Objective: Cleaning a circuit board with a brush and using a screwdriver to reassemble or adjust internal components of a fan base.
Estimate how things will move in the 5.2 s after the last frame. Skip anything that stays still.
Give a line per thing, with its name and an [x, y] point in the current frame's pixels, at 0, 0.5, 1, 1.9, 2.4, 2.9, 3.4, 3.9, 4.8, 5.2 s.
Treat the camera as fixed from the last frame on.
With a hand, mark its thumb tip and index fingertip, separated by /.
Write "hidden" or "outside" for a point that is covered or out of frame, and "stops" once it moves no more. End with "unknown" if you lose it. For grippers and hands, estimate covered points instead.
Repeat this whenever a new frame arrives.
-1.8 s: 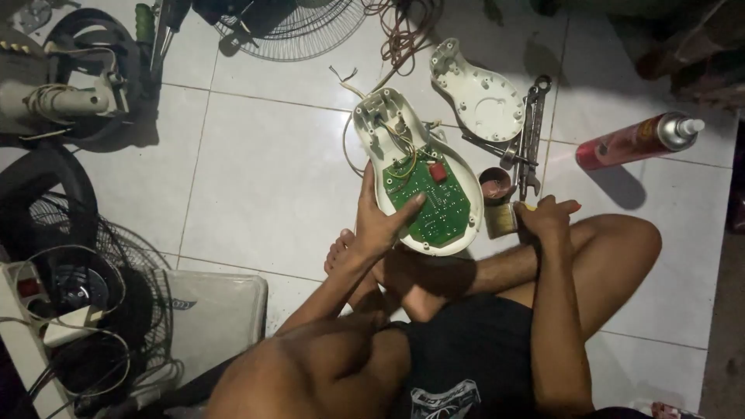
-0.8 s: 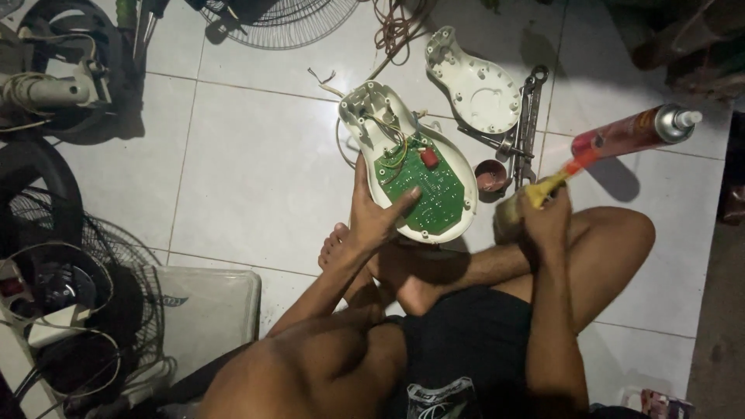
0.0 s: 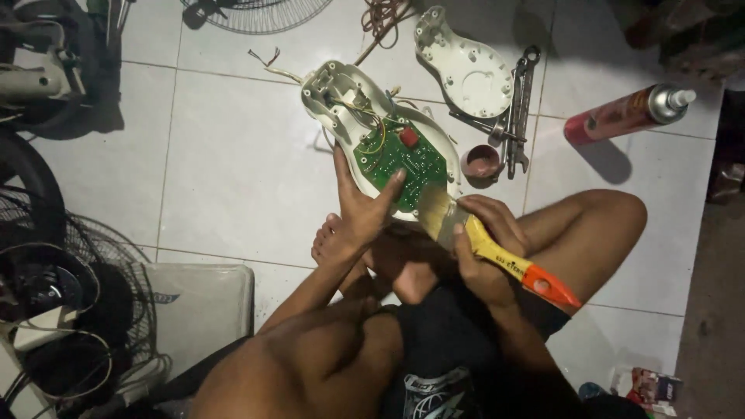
white fan base housing with green circuit board: [382, 142] [378, 146] [387, 148] [410, 159] [400, 138] [403, 142] [404, 149] [404, 146] [409, 153] [407, 158]
yellow paintbrush with orange tip: [495, 253] [524, 221] [496, 188] [568, 153] [504, 173] [462, 199] [473, 194] [502, 185] [464, 207] [513, 169]
left hand: [402, 174]/[356, 131] [410, 177]/[348, 136] [412, 194]/[359, 146] [416, 198]/[375, 147] [410, 211]/[371, 152] [415, 217]/[382, 152] [424, 208]/[378, 142] [414, 208]/[382, 147] [414, 207]/[365, 140] [426, 201]/[383, 149]
right hand: [456, 221]/[459, 200] [484, 192]/[493, 167] [438, 196]/[444, 154] [506, 137]/[519, 104] [455, 163]/[454, 135] [420, 188]/[418, 160] [426, 196]/[425, 182] [453, 165]/[460, 138] [425, 202]/[423, 184] [475, 149]/[471, 130]

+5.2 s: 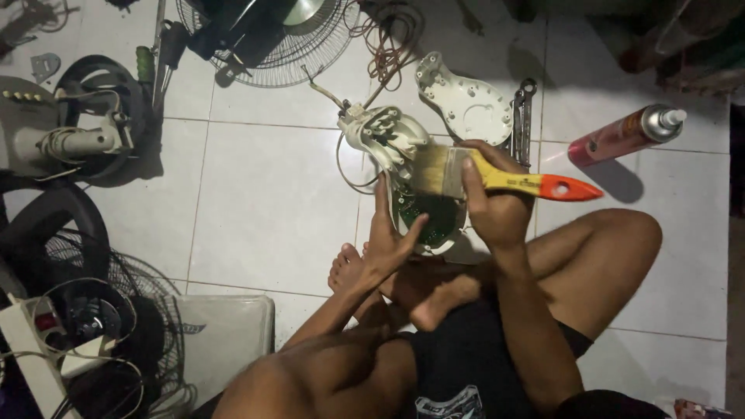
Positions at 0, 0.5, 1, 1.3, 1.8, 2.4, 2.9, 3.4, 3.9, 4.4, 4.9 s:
white fan base housing with green circuit board: [407, 177] [415, 181] [418, 181] [420, 183] [409, 176] [410, 178] [403, 177] [400, 178] [393, 173] [386, 175] [401, 166]
yellow paintbrush with orange tip: [501, 179] [518, 156] [513, 156] [576, 162] [495, 194] [492, 182] [502, 217] [533, 216] [503, 226] [532, 226] [437, 216]
left hand: [428, 217]/[384, 170] [437, 219]/[393, 167] [436, 226]/[397, 173] [431, 227]/[398, 173] [428, 222]/[386, 171] [429, 221]/[383, 169] [423, 211]/[368, 162] [421, 209]/[368, 165] [414, 200]/[354, 163] [416, 199]/[351, 165] [426, 232]/[366, 168]
right hand: [464, 164]/[459, 147] [469, 142]/[479, 118] [466, 138]/[468, 118] [520, 141]/[517, 121] [461, 172]/[455, 156] [452, 156]/[451, 143] [468, 200]/[464, 187] [490, 199]/[490, 178] [479, 202]/[477, 189] [500, 200]/[498, 187] [404, 197]/[400, 183]

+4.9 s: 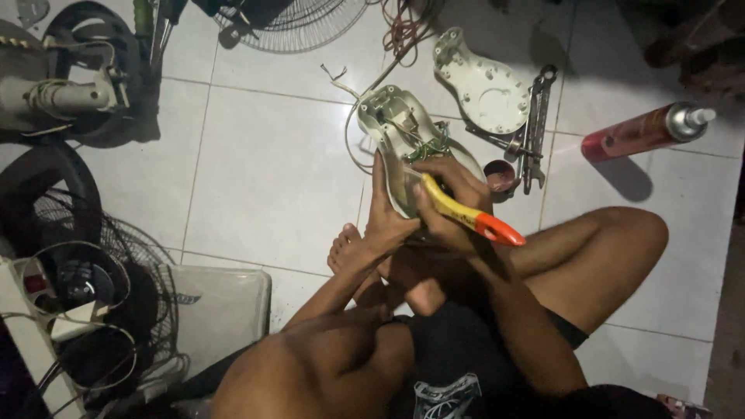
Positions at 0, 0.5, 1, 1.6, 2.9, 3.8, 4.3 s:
white fan base housing with green circuit board: [414, 151] [409, 162] [418, 169] [415, 167] [401, 159] [414, 161] [418, 168]
yellow paintbrush with orange tip: [452, 206] [517, 200] [522, 248] [511, 212] [509, 250] [474, 250] [559, 206]
left hand: [436, 221]/[377, 150] [421, 195]/[370, 144] [426, 189]/[375, 148] [425, 191]/[379, 150] [411, 180]/[362, 149] [383, 187]/[367, 159] [417, 189]/[376, 146]
right hand: [419, 183]/[416, 169] [488, 177]/[483, 160] [479, 253]/[472, 229] [481, 197]/[481, 182] [481, 227]/[477, 216] [439, 239]/[430, 223] [515, 193]/[510, 165]

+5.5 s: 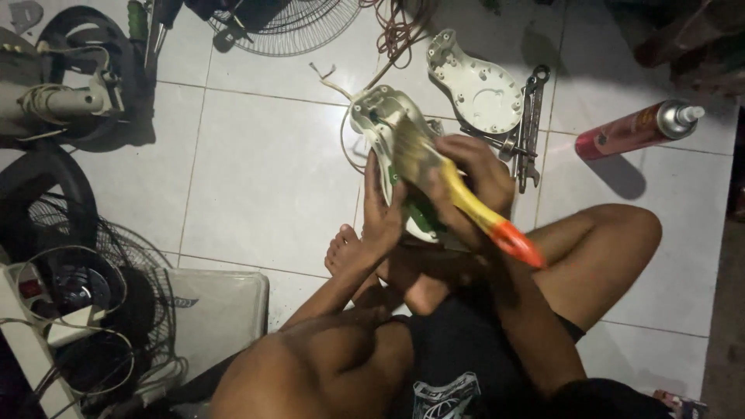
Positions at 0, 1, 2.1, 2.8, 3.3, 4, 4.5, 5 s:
white fan base housing with green circuit board: [405, 163] [416, 168] [401, 164] [392, 159] [393, 157] [402, 148] [416, 166] [399, 162]
yellow paintbrush with orange tip: [466, 200] [541, 189] [498, 194] [528, 225] [496, 223] [445, 202] [529, 249] [580, 186]
left hand: [404, 182]/[372, 151] [414, 183]/[372, 146] [404, 177]/[362, 144] [393, 174]/[350, 147] [396, 171]/[354, 139] [376, 177]/[368, 140] [418, 188]/[368, 146] [396, 176]/[349, 143]
right hand: [433, 169]/[440, 149] [496, 172]/[497, 151] [468, 177]/[469, 162] [489, 195]/[488, 181] [472, 198]/[473, 182] [408, 181]/[409, 156] [481, 256]/[477, 215] [564, 178]/[579, 183]

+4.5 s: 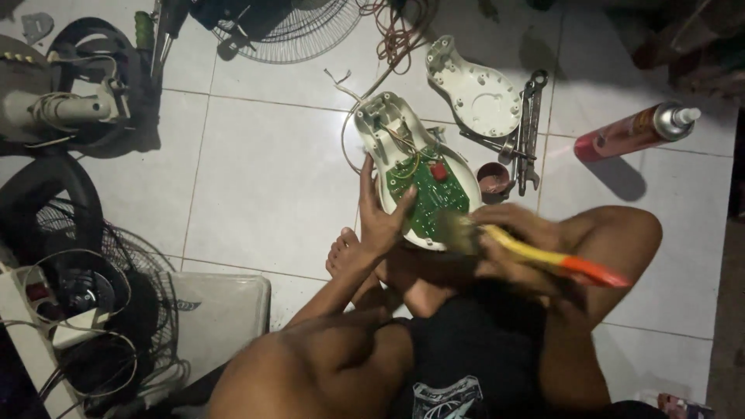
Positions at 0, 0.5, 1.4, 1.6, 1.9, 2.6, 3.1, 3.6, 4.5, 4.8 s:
white fan base housing with green circuit board: [418, 172] [402, 168] [413, 166] stops
yellow paintbrush with orange tip: [530, 251] [581, 190] [545, 187] stops
small screw: hidden [478, 217] hidden hidden hidden [495, 203] [458, 226] [448, 230] stops
left hand: [420, 193]/[371, 152] [399, 182]/[353, 149] [427, 194]/[399, 160] [427, 201]/[401, 162] [428, 203]/[401, 163] [427, 199]/[399, 161] [429, 197]/[400, 161] [433, 197]/[403, 158] stops
right hand: [483, 259]/[478, 219] [564, 182]/[579, 188] [478, 215]/[478, 202] [478, 203]/[481, 195] [479, 203]/[478, 199] [496, 206]/[495, 199] [464, 235]/[462, 228] [454, 234]/[449, 228] stops

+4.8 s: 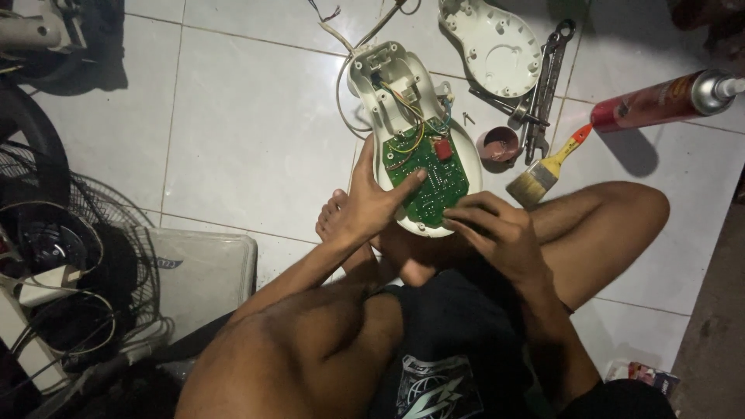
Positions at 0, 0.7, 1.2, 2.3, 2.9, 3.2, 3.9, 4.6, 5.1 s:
white fan base housing with green circuit board: [416, 142] [416, 144] [418, 143] [416, 142] [416, 144] [417, 143] [416, 144] [401, 137] [423, 149]
left hand: [431, 178]/[402, 128] [435, 180]/[407, 129] [435, 181]/[406, 129] [432, 179]/[403, 128] [431, 180]/[402, 130] [435, 180]/[408, 130] [431, 180]/[402, 131] [415, 173]/[387, 129] [428, 187]/[402, 132]
right hand: [448, 221]/[445, 213] [451, 223]/[444, 217] [450, 223]/[444, 216] [446, 222]/[448, 214] [444, 228]/[446, 210] [446, 222]/[447, 214] [445, 220]/[446, 216] [480, 196]/[478, 187] [479, 187]/[479, 182]

